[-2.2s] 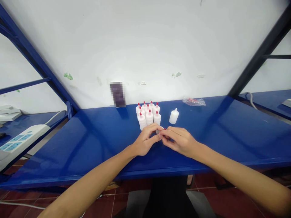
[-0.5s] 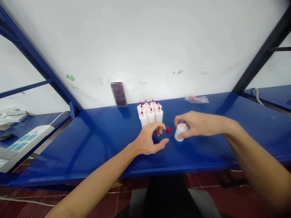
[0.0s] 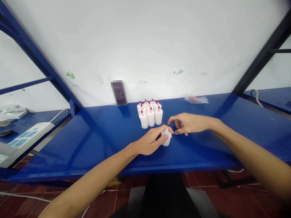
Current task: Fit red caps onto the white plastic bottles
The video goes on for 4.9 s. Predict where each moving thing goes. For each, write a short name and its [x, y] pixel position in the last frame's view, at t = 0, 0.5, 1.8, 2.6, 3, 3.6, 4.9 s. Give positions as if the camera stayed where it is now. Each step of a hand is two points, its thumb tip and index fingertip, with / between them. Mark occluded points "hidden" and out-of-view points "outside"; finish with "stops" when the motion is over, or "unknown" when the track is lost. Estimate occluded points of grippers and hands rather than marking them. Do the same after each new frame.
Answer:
white plastic bottle: [166, 137] [157, 132] [153, 131] [152, 131] [152, 132] [154, 129] [147, 134]
small red cap: [167, 129] [167, 129] [164, 128] [162, 130] [160, 130] [161, 128] [156, 125]
left hand: [169, 135]/[174, 135] [160, 130]/[162, 135] [164, 126]/[157, 138] [162, 127]/[155, 138] [159, 128]/[154, 137] [161, 124]/[159, 134] [154, 130]/[153, 136]
right hand: [176, 133]/[169, 128] [171, 132]/[169, 131] [162, 131]/[160, 131] [161, 133]/[157, 132] [158, 134]/[156, 132] [159, 130]/[155, 126] [154, 129]/[152, 132]

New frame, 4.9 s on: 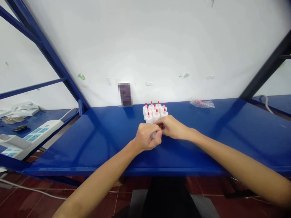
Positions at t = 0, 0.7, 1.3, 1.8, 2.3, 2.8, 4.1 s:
white plastic bottle: [154, 135] [157, 140] [157, 139] [153, 130] [160, 145] [154, 132] [154, 130]
small red cap: [162, 127] [164, 129] [161, 129] [154, 125] hidden hidden [153, 125]
left hand: [160, 132]/[159, 137] [162, 127]/[165, 139] [159, 121]/[167, 127] [177, 156]/[169, 163] [171, 134]/[166, 146] [154, 122]/[157, 123] [174, 150]/[175, 152]
right hand: [160, 131]/[157, 134] [164, 135]/[161, 126] [162, 132]/[161, 128] [155, 127]/[153, 128] [165, 113]/[165, 110] [162, 126]/[157, 125] [159, 122]/[158, 120]

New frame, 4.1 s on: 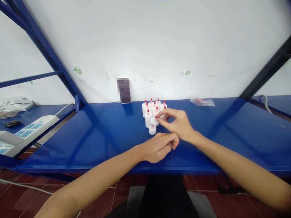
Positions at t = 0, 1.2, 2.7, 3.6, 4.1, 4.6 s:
white plastic bottle: [152, 129] [152, 129] [152, 129] [159, 142] stops
small red cap: [152, 125] [152, 125] [152, 125] [163, 136] hidden hidden
left hand: [172, 148]/[174, 151] [167, 128]/[165, 138] [177, 143]/[174, 147] [165, 133]/[168, 129] [165, 135]/[166, 125] [163, 137]/[161, 127]
right hand: [158, 119]/[157, 118] [169, 129]/[168, 126] [169, 108]/[169, 106] [168, 140]/[167, 137] [163, 139]/[163, 134] [161, 142]/[156, 135]

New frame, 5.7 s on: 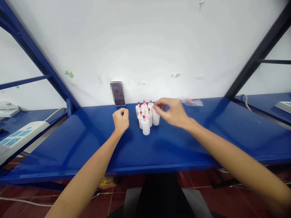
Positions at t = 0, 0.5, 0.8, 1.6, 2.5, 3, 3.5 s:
white plastic bottle: [145, 127] [145, 127] [145, 127] [144, 130] [152, 132] [153, 129] [152, 138]
small red cap: [144, 117] [144, 117] [144, 117] [144, 121] [159, 126] hidden hidden
left hand: [126, 111]/[127, 117] [128, 112]/[130, 116] [129, 110]/[130, 116] [143, 127]/[145, 123] [160, 134]/[161, 132] [162, 127]/[160, 133] [161, 130]/[161, 136]
right hand: [155, 107]/[153, 109] [168, 107]/[170, 110] [160, 117]/[160, 120] [149, 127]/[147, 124] [155, 129]/[161, 131] [156, 123]/[163, 133] [169, 108]/[174, 113]

